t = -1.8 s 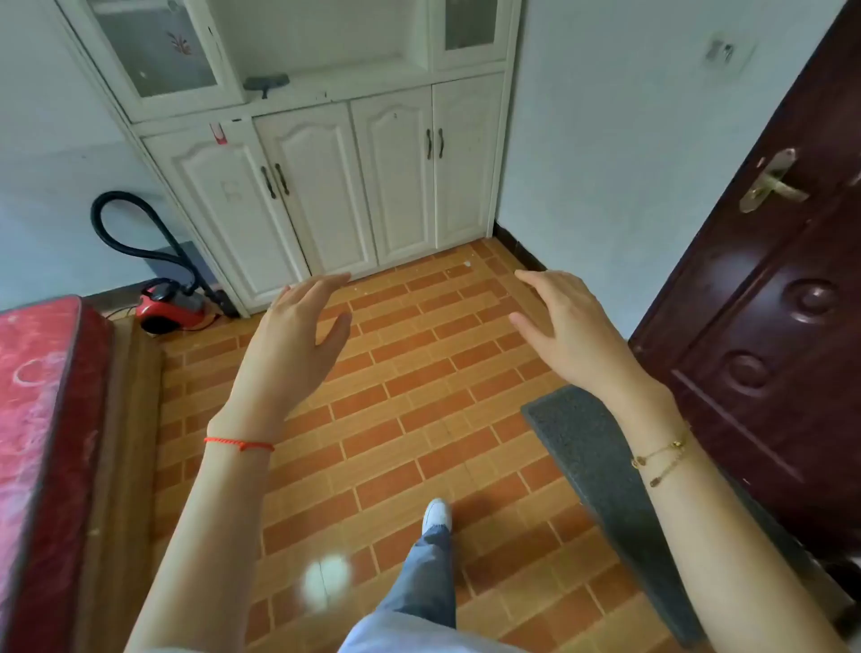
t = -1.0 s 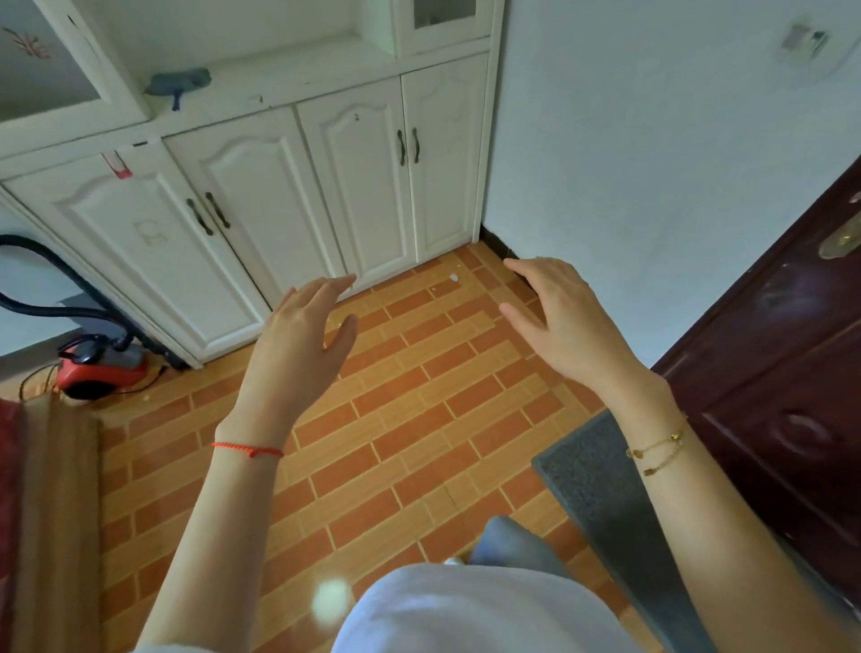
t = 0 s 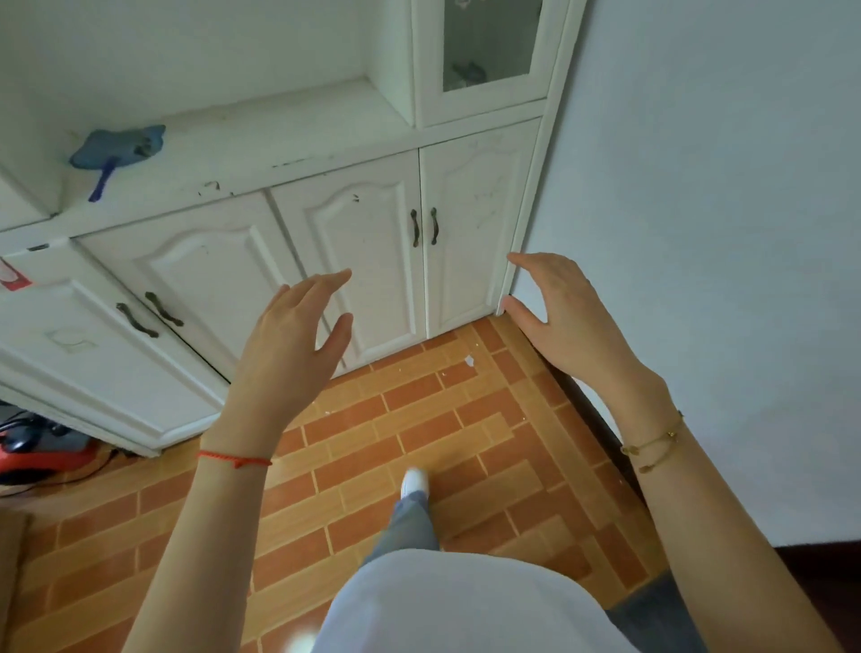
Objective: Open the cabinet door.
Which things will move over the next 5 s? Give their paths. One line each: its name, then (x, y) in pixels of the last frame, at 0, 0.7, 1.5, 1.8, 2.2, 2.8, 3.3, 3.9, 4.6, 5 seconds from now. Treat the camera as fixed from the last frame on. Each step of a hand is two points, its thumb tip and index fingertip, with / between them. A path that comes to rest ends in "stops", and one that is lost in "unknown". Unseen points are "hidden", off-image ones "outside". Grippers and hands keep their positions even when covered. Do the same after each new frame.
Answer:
white cabinet door with glass panel: (490, 51) (490, 51) (490, 51) (490, 51) (490, 51) (490, 51) outside outside outside outside
left hand: (345, 318)/(346, 274) (340, 136)/(342, 111) (362, 52)/(363, 26) outside outside outside outside outside outside outside
right hand: (507, 294)/(512, 253) (428, 120)/(434, 95) (425, 41)/(432, 18) outside outside outside outside outside outside outside

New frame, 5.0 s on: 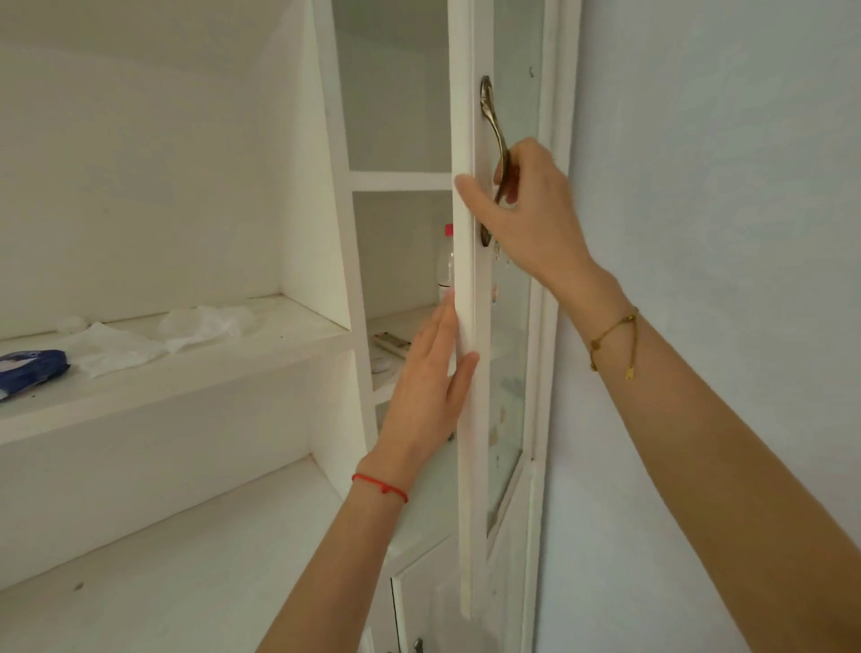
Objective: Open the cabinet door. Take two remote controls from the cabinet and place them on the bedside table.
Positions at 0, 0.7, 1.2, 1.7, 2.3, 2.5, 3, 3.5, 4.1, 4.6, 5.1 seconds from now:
white cabinet door with glass panel: (503, 276) (581, 236) (631, 240) (674, 226) (686, 218) (688, 218) (694, 216) (622, 297) stops
white remote with small screen: (379, 365) (379, 365) (379, 365) (379, 365) (379, 365) (379, 365) (379, 365) (379, 365) (379, 365) (379, 365) (370, 345)
left hand: (477, 347)/(455, 291) (610, 365)/(580, 292) (711, 364)/(681, 293) (790, 348)/(765, 286) (809, 343)/(785, 280) (810, 343)/(788, 282) (813, 343)/(790, 281) (692, 332)/(660, 283) (478, 353)/(442, 318) (422, 358)/(398, 326) (398, 351)/(373, 341)
right hand: (461, 176)/(498, 185) (609, 177)/(670, 93) (747, 172)/(782, 92) (849, 171)/outside outside outside outside (744, 202)/(761, 143) (532, 276)/(531, 235) (427, 310)/(424, 283) (407, 342)/(413, 342)

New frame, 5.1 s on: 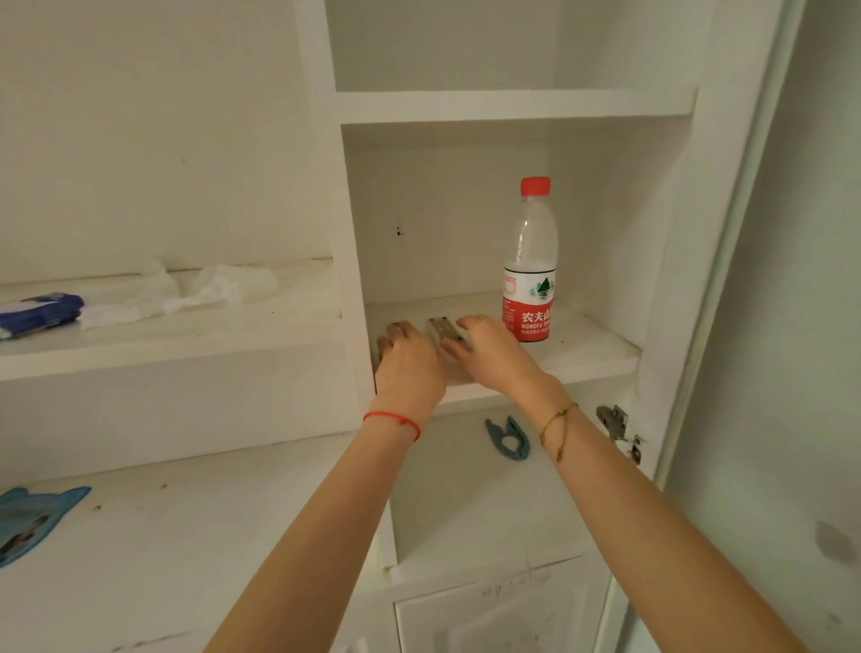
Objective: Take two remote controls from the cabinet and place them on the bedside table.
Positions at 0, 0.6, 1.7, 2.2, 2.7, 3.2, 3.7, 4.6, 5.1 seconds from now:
white remote with small screen: (396, 337) (405, 333) (426, 314) (445, 389) (406, 512) outside outside hidden hidden
white remote with many colored buttons: (448, 335) (442, 334) (465, 318) (485, 368) (461, 475) (380, 608) outside hidden hidden
left hand: (428, 351)/(405, 331) (416, 355)/(403, 353) (467, 380)/(438, 349) (505, 463)/(453, 416) (464, 597)/(422, 538) outside outside unknown
right hand: (444, 341)/(459, 340) (437, 349)/(455, 351) (467, 351)/(460, 339) (496, 419)/(483, 402) (475, 554)/(459, 524) outside outside unknown

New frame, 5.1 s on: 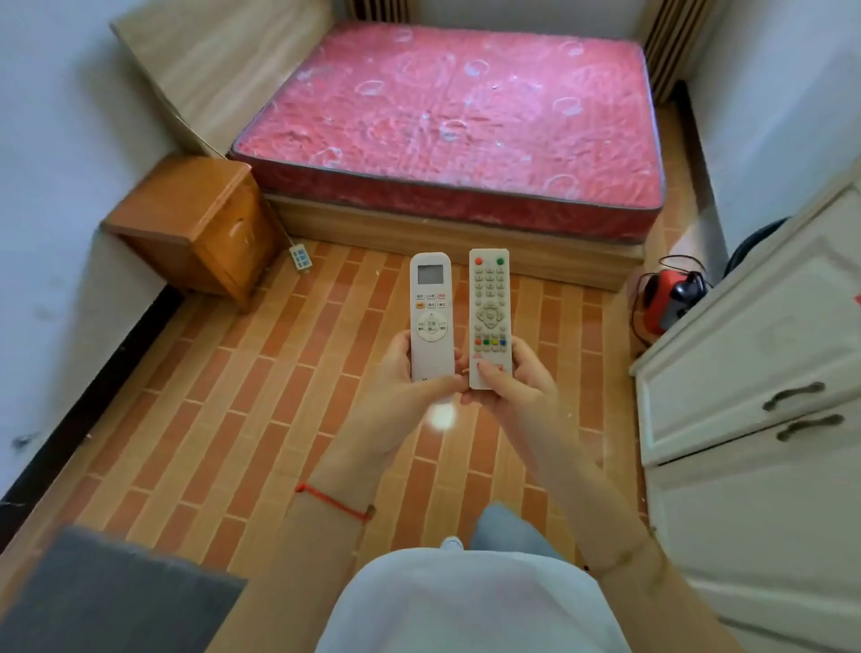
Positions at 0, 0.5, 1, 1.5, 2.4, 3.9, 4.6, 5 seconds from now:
white remote with small screen: (432, 318) (341, 180) (255, 101) (160, 52) (81, 51) (139, 195) (155, 210) (156, 210)
white remote with many colored buttons: (490, 318) (380, 159) (285, 78) (183, 32) (97, 38) (139, 183) (155, 198) (159, 199)
left hand: (465, 385)/(447, 337) (379, 207)/(353, 184) (297, 106)/(269, 102) (194, 45)/(172, 54) (104, 28)/(89, 56) (142, 189)/(136, 198) (158, 205)/(150, 213) (162, 208)/(150, 215)
right hand: (478, 362)/(472, 337) (383, 191)/(374, 181) (293, 101)/(286, 100) (191, 49)/(188, 52) (107, 44)/(104, 49) (147, 182)/(146, 181) (166, 197)/(159, 196) (170, 198)/(162, 198)

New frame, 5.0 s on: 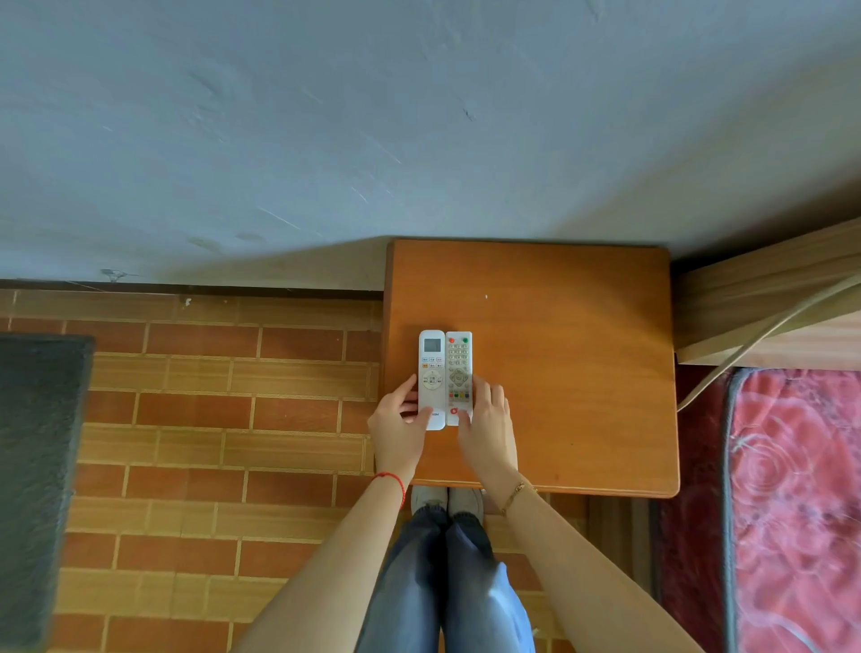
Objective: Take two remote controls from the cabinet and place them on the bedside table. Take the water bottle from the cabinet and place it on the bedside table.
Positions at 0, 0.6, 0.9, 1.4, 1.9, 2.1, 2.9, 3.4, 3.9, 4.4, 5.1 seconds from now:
left hand: (431, 408)/(413, 378) (425, 415)/(409, 373) (385, 442)/(374, 387) outside unknown
right hand: (466, 409)/(472, 377) (481, 410)/(493, 369) (502, 434)/(520, 369) outside/(651, 602) unknown

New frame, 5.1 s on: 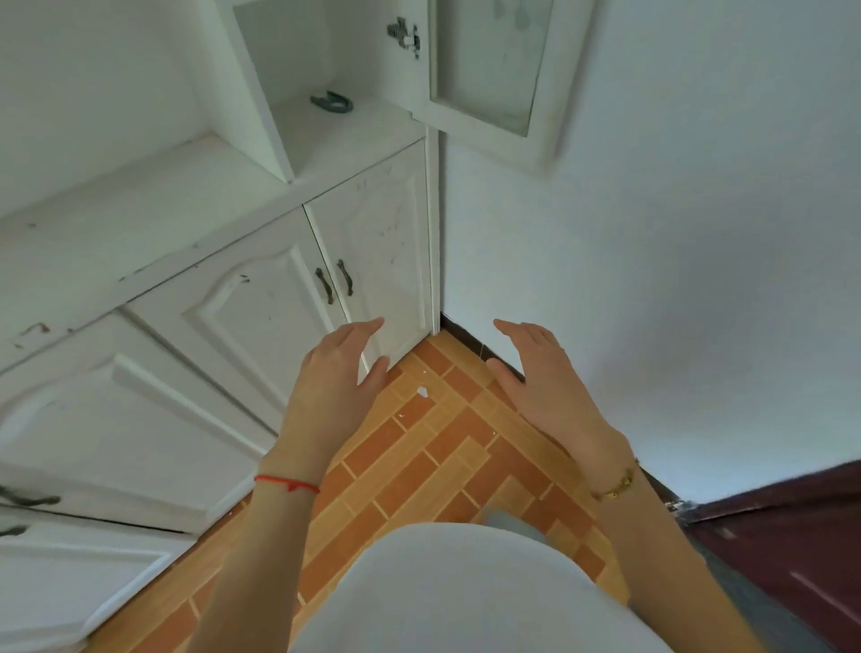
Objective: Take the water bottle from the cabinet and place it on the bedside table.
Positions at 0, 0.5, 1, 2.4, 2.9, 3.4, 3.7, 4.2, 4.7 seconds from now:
clear water bottle with red cap and label: hidden hidden outside outside outside outside outside outside (242, 6)
left hand: (383, 356)/(378, 318) (394, 229)/(386, 204) (394, 138)/(381, 118) outside outside outside outside (321, 43)/(294, 25) (311, 121)/(275, 109)
right hand: (494, 354)/(498, 318) (460, 232)/(461, 210) (443, 132)/(436, 111) outside outside outside outside outside outside

